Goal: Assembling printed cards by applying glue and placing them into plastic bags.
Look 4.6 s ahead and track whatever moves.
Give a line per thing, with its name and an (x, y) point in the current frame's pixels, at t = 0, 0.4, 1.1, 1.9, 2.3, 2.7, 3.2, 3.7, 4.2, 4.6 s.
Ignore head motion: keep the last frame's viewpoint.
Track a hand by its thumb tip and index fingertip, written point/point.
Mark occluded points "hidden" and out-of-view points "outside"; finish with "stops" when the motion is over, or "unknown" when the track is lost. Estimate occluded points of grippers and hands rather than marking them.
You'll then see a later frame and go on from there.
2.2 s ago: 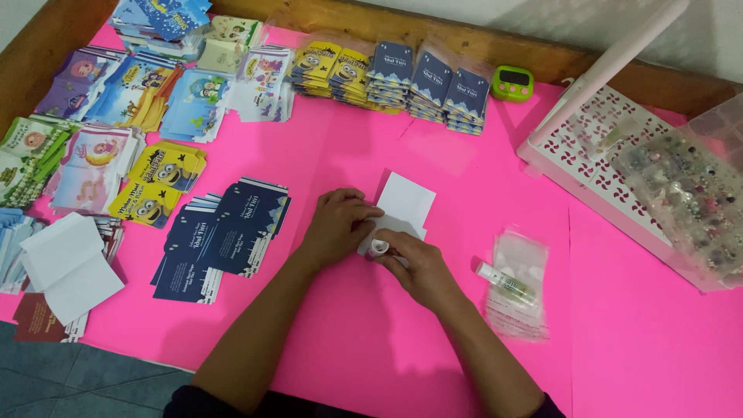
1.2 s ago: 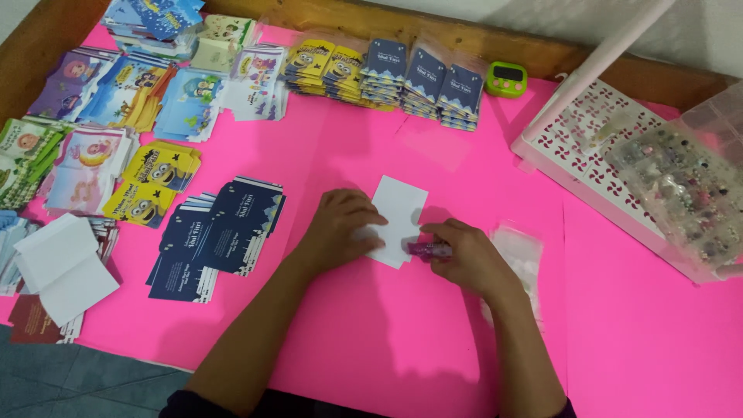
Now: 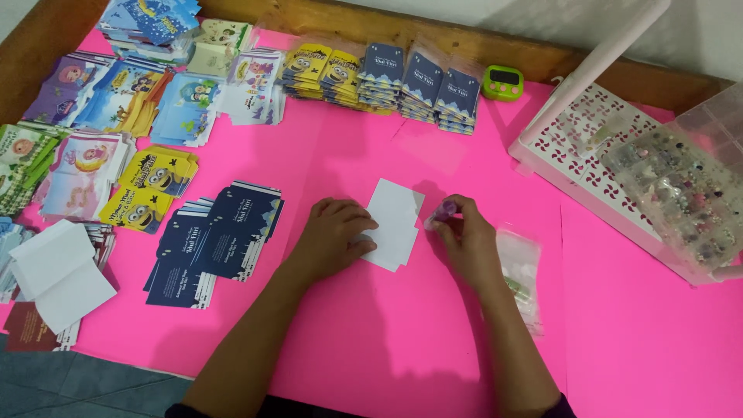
left hand: (372, 244)/(373, 227) (368, 274)/(377, 230) (368, 270)/(376, 230) (367, 268)/(376, 231) (363, 237)/(371, 221) (360, 266)/(370, 239) (366, 251)/(364, 251) (367, 245)/(360, 245) stops
right hand: (432, 223)/(446, 206) (440, 222)/(460, 195) (441, 227)/(449, 209) (469, 217)/(476, 222) (385, 276)/(385, 254) (389, 265)/(386, 260) (384, 267)/(387, 258) (392, 260)/(392, 260) (395, 261)/(393, 256) (393, 261)/(386, 258)

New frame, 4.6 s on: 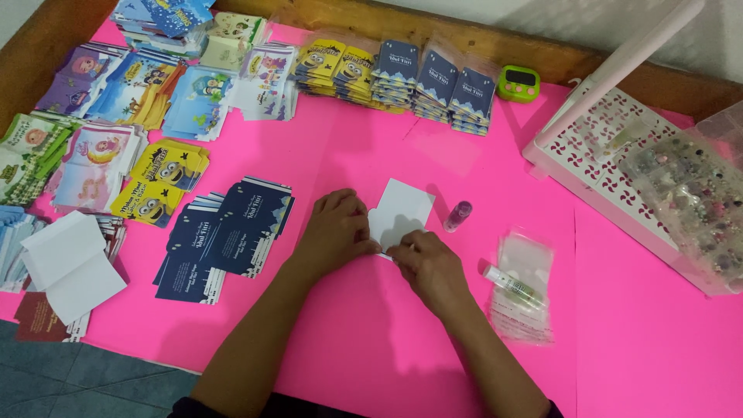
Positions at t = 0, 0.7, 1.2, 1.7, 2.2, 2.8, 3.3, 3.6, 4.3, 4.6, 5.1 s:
navy and white printed envelope card: (399, 216) (400, 220) (398, 220) (393, 219) (390, 230) (394, 233) (398, 223) stops
left hand: (374, 245)/(363, 241) (373, 243)/(366, 229) (377, 246)/(363, 191) (353, 220)/(349, 191) (358, 217)/(360, 204) (370, 263)/(375, 241) (367, 254)/(367, 247) (371, 247)/(368, 247) (374, 248)/(370, 244) (374, 252)/(371, 246) (376, 246)/(372, 240)
right hand: (401, 260)/(394, 256) (425, 275)/(403, 273) (424, 276)/(405, 275) (411, 271)/(389, 249) (393, 267)/(396, 247) (392, 267)/(395, 243) (387, 263)/(394, 231) (390, 255)/(392, 235) (384, 260)/(388, 242) (389, 254)/(390, 249) (383, 263)/(392, 249)

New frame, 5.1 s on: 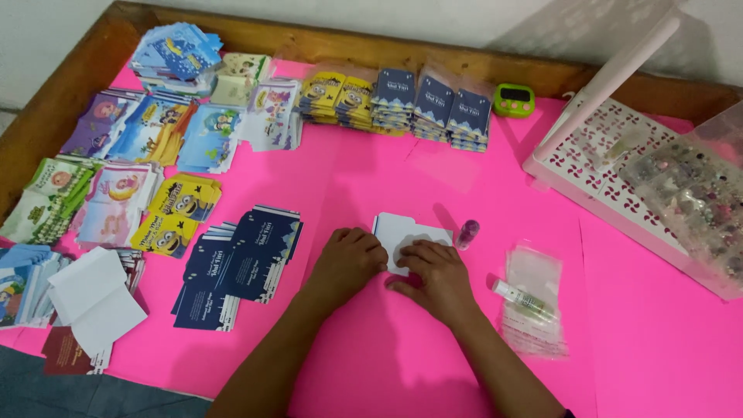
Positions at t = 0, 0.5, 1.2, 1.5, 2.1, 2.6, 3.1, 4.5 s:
navy and white printed envelope card: (406, 239) (406, 238) (407, 238) (407, 238) (407, 237) (407, 238) (406, 240) (399, 284)
left hand: (384, 263)/(380, 258) (373, 263)/(372, 262) (367, 254)/(366, 255) (367, 255)/(364, 257) (367, 254)/(365, 256) (376, 255)/(373, 233) (368, 250)/(374, 235) (377, 247)/(380, 235)
right hand: (392, 280)/(400, 266) (399, 266)/(402, 264) (404, 262)/(408, 263) (405, 263)/(410, 265) (408, 273)/(394, 266) (411, 278)/(395, 270) (415, 278)/(410, 271) (416, 262)/(404, 239)

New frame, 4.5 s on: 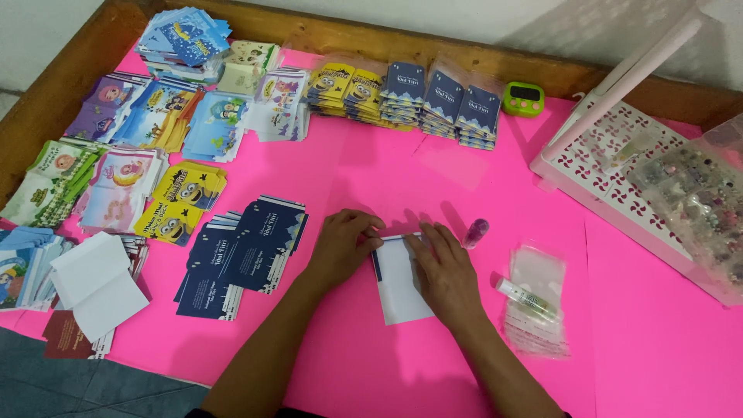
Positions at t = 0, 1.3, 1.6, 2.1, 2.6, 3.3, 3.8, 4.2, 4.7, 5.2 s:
navy and white printed envelope card: (401, 279) (407, 249) (404, 248) (408, 246) (416, 245) (416, 247) (417, 246) (406, 246) (400, 244) (408, 243)
left hand: (380, 241)/(383, 229) (386, 256)/(376, 254) (380, 249)/(377, 242) (382, 252)/(378, 237) (392, 266)/(386, 247) (391, 264)/(383, 256) (386, 246)/(378, 229) (381, 242)/(387, 221) (377, 229)/(375, 223) (378, 247)/(381, 245)
right hand: (418, 257)/(407, 234) (427, 248)/(424, 233) (431, 249)/(426, 234) (413, 256)/(436, 224) (435, 240)/(443, 223) (435, 246)/(439, 243) (437, 247)/(460, 235) (421, 248)/(448, 221) (401, 264)/(427, 221) (422, 246)/(439, 225)

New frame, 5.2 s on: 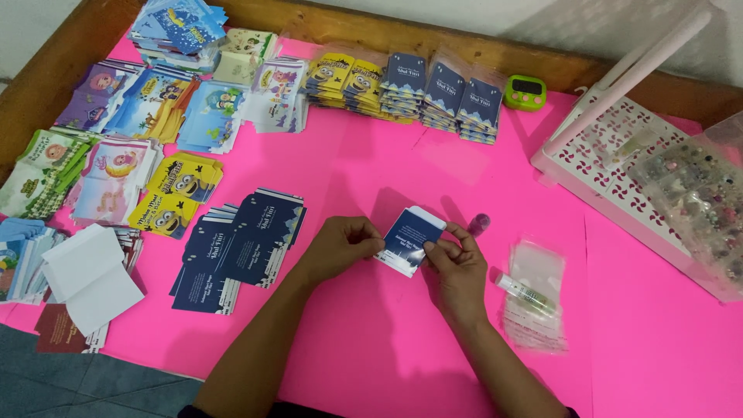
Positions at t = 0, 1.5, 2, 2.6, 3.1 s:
navy and white printed envelope card: (410, 240) (404, 223) (400, 223) (400, 227) (396, 235)
right hand: (424, 244)/(442, 223) (419, 248)/(416, 249) (426, 248)/(432, 234) (421, 250)/(418, 245) (419, 247)/(426, 238)

